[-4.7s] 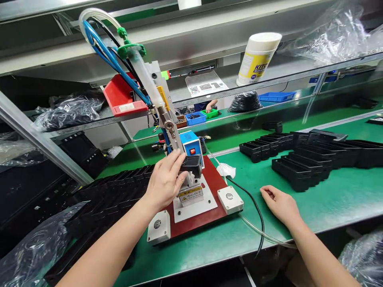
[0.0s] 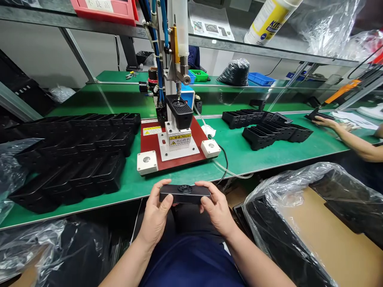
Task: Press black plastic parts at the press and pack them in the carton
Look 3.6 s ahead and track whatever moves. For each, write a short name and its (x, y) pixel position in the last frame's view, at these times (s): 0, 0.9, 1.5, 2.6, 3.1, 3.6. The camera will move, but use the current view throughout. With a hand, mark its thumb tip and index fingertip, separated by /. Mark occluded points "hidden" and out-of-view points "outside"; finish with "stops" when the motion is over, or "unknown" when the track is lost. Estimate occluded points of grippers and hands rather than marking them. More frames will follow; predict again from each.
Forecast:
black L-shaped plastic part: (185, 193) (190, 191) (184, 193) (180, 94) stops
left hand: (171, 192)/(168, 182) (181, 201)/(173, 180) (167, 199)/(175, 189) (168, 86)/(176, 96) (164, 90)/(174, 92) (163, 89)/(164, 80)
right hand: (201, 198)/(195, 185) (208, 192)/(206, 172) (202, 181)/(193, 184) (189, 92)/(186, 104) (192, 93)/(184, 104) (194, 94)/(192, 87)

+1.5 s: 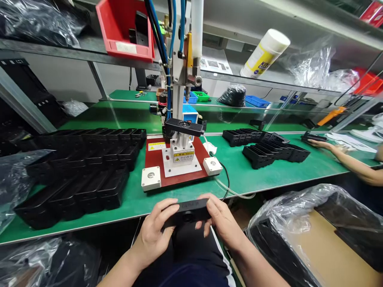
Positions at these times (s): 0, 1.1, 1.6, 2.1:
black L-shaped plastic part: (187, 212) (186, 118) stops
left hand: (169, 218)/(178, 207) (177, 111)/(182, 119) (173, 114)/(181, 116) (172, 113)/(173, 105)
right hand: (205, 200)/(196, 202) (194, 117)/(192, 126) (197, 117)/(190, 126) (199, 119)/(197, 112)

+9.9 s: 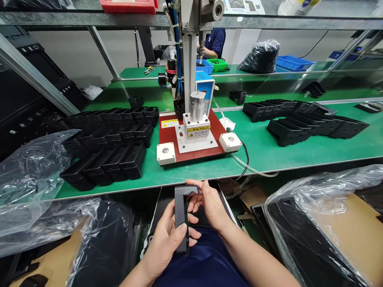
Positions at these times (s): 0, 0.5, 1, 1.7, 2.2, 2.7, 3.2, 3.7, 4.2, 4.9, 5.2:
black L-shaped plastic part: (182, 215) (183, 208) (186, 210) (187, 215) (179, 215) (169, 224) (160, 227) (167, 221) (170, 229) (180, 218) (183, 219)
left hand: (186, 220)/(185, 201) (186, 226)/(177, 198) (187, 223)/(174, 199) (176, 221)/(176, 204) (162, 215)/(176, 208) (163, 213)/(163, 220) (179, 217)/(160, 203) (158, 223)/(181, 216) (160, 222)/(187, 228) (173, 213)/(199, 219) (176, 214)/(201, 222)
right hand: (204, 179)/(184, 182) (202, 183)/(184, 182) (205, 189)/(183, 184) (207, 191)/(184, 189) (207, 190)/(185, 191) (209, 197)/(183, 198) (199, 217)/(172, 211) (194, 196)/(185, 192) (185, 200)/(173, 192) (187, 197)/(176, 202) (187, 195)/(177, 200)

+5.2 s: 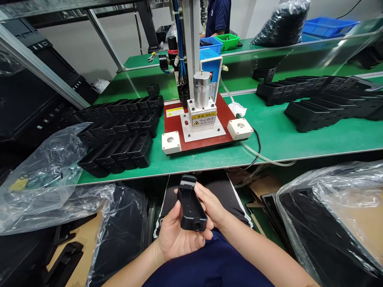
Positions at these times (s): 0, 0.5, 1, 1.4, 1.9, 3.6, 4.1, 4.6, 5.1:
black L-shaped plastic part: (191, 205) (196, 208) (204, 210) (204, 189) (206, 60) (202, 73) (202, 73) (202, 73) (213, 74)
small dark ring insert: hidden hidden hidden hidden hidden (57, 173) (56, 177) (70, 150) hidden
left hand: (181, 201)/(207, 209) (190, 204)/(215, 215) (202, 209)/(218, 217) (204, 199)/(203, 190) (198, 65)/(194, 55) (65, 167)/(62, 170) (54, 170)/(55, 173) (83, 155)/(78, 158) (212, 69)/(216, 61)
right hand: (193, 184)/(183, 188) (196, 183)/(186, 183) (207, 176)/(192, 179) (217, 177)/(210, 162) (221, 72)/(224, 49) unknown

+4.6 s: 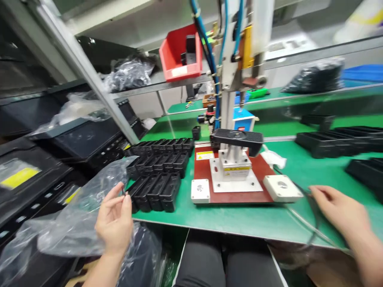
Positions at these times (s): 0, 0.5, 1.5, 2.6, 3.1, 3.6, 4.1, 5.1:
black L-shaped plastic part: (236, 140) (248, 140) (239, 140) stops
left hand: (131, 198)/(127, 200) (248, 139)/(252, 132) (202, 209)/(207, 197) (204, 204)/(199, 192) (203, 202)/(202, 192) stops

